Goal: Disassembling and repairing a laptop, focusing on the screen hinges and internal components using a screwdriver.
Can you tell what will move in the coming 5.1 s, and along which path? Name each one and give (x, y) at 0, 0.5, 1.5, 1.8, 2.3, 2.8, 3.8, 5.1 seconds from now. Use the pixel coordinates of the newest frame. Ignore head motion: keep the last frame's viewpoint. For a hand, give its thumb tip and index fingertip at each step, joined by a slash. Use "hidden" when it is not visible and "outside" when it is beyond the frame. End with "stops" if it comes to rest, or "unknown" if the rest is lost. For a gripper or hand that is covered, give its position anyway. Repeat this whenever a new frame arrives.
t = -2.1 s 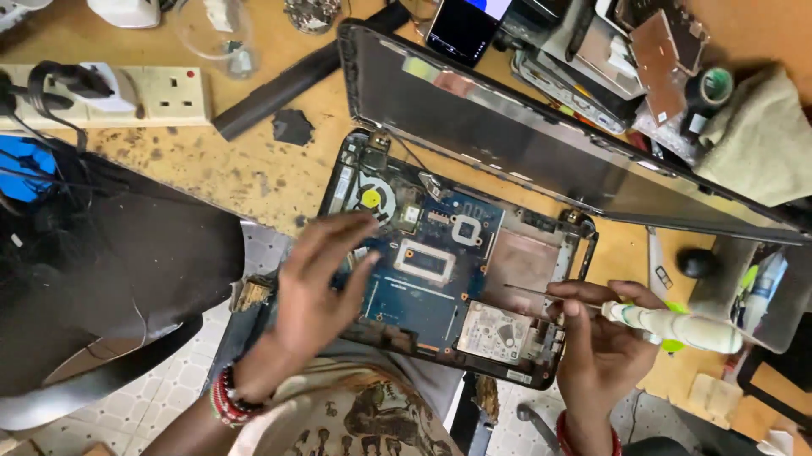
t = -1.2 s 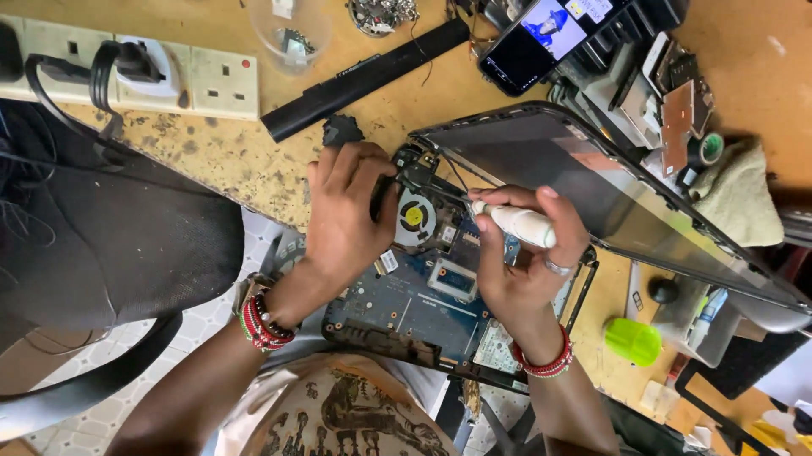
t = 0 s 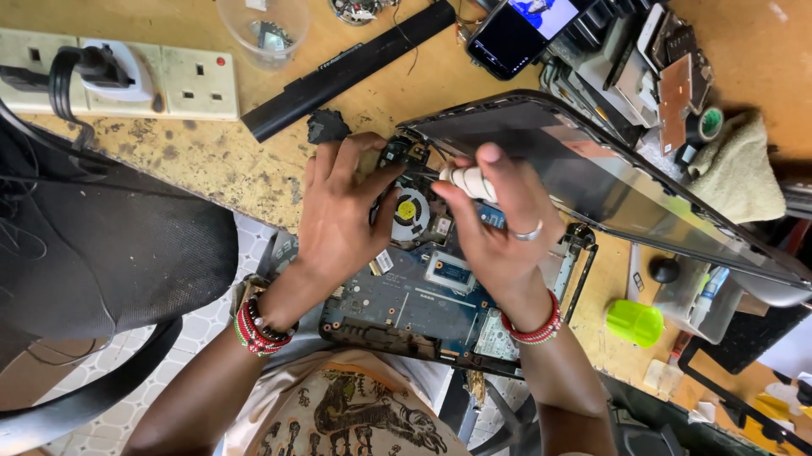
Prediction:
white-handled screwdriver: (464, 181) (470, 194) (442, 170) (459, 164) (449, 167) (446, 164) (418, 163) (493, 174)
opened black laptop: (454, 234) (505, 231) (499, 233) (498, 235) (520, 252) (520, 252) (508, 246) (483, 227)
left hand: (393, 192)/(400, 175) (409, 196)/(416, 177) (400, 197)/(404, 184) (402, 199)/(408, 180) (442, 203)/(455, 156) (437, 175)/(474, 141) (390, 170)/(363, 192) (391, 189)/(393, 165)
right hand: (445, 189)/(485, 154) (443, 192)/(473, 154) (439, 172)/(443, 176) (428, 176)/(423, 169) (409, 170)/(421, 182) (464, 197)/(475, 179) (414, 175)/(435, 150) (488, 183)/(506, 154)

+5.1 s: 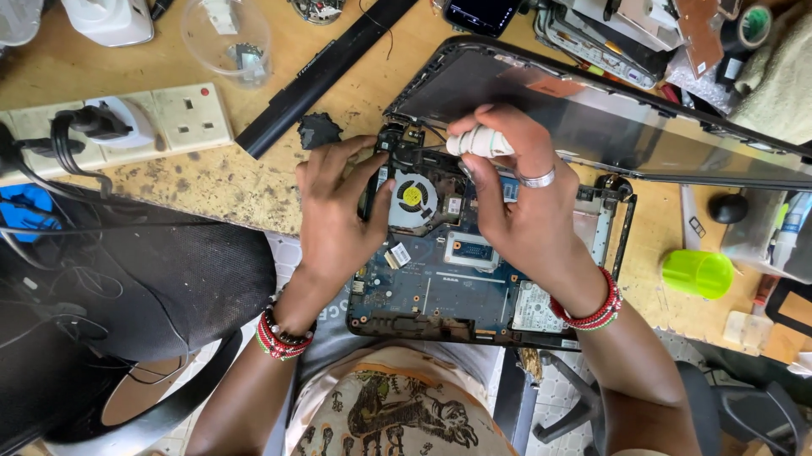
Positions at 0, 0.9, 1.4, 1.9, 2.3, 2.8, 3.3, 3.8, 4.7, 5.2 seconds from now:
white-handled screwdriver: (472, 143) (472, 144) (455, 133) (445, 139) (444, 142) (450, 130) (541, 193) (787, 311) outside outside
opened black laptop: (488, 200) (488, 203) (493, 199) (489, 200) (486, 201) (493, 202) (505, 203) (523, 209) hidden hidden
left hand: (390, 179)/(386, 156) (407, 188)/(413, 164) (406, 190)/(411, 162) (405, 190)/(410, 162) (408, 192)/(408, 164) (408, 191)/(413, 161) (412, 194)/(416, 166) (417, 196)/(419, 165) unknown
right hand: (471, 154)/(479, 120) (468, 155)/(475, 118) (438, 146)/(459, 105) (420, 156)/(441, 112) (410, 148)/(442, 129) (431, 136)/(443, 99) (498, 191)/(578, 159) (770, 289)/outside outside (789, 328)/outside

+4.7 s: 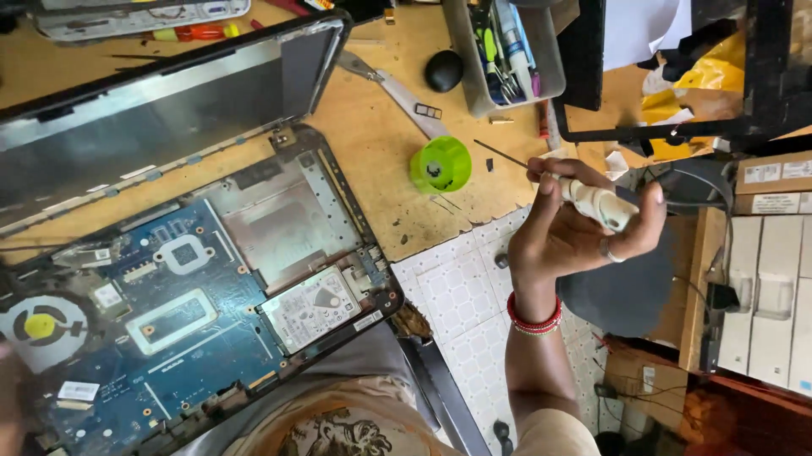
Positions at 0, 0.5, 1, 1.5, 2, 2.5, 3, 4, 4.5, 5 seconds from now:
white-handled screwdriver: (577, 194) (533, 188) (528, 180) (499, 192) (373, 158) (366, 158) (354, 152) (342, 117) (372, 125) (332, 315)
opened black laptop: hidden hidden hidden (172, 257) (171, 256) (169, 254) (164, 255) (162, 259) (37, 303) (39, 292)
right hand: (562, 174)/(649, 189) (505, 178)/(595, 158) (506, 173)/(585, 155) (486, 172)/(567, 172) (361, 156)/(390, 145) (353, 156)/(380, 145) (344, 150)/(362, 134) (298, 136)/(309, 129) (299, 136)/(315, 142) (270, 320)/(259, 310)

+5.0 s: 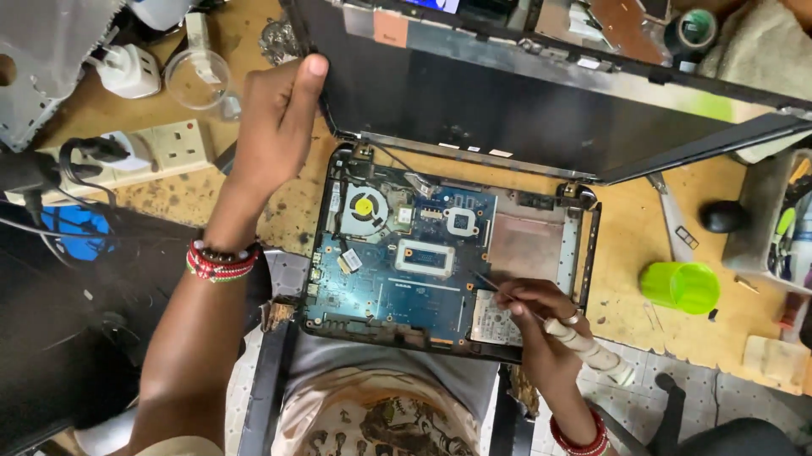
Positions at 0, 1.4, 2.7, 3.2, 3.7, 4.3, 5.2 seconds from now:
white-handled screwdriver: (568, 336) (719, 310) (728, 293) (731, 267) (715, 208) (686, 200) (685, 186)
opened black laptop: (457, 196) (460, 186) (443, 187) (430, 184) (421, 182) (443, 195) (441, 193)
left hand: (316, 62)/(299, 119) (341, 116)/(343, 93) (383, 135)/(391, 98) unknown
right hand: (510, 306)/(511, 293) (645, 267)/(716, 257) (656, 269)/(773, 258) (673, 251)/(809, 231) (657, 206)/(785, 180) (649, 196)/(733, 174) (659, 195)/(706, 163)

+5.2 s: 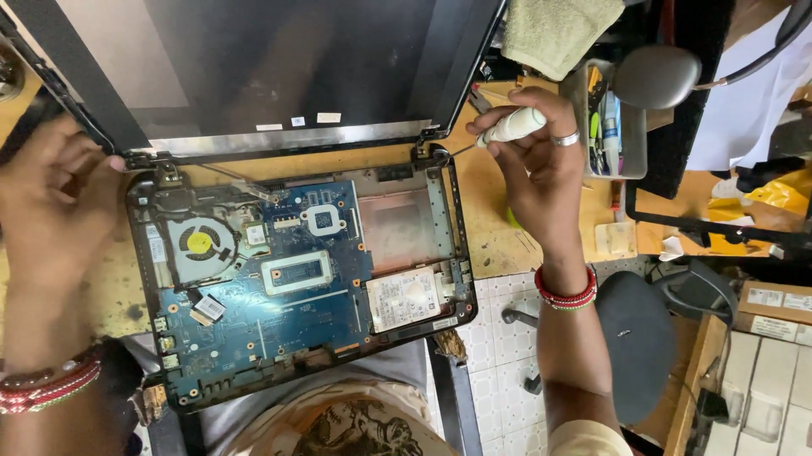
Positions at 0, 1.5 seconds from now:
left hand: (117, 156)/(106, 153) (122, 162)/(98, 121)
right hand: (489, 141)/(512, 105) (488, 135)/(545, 67)

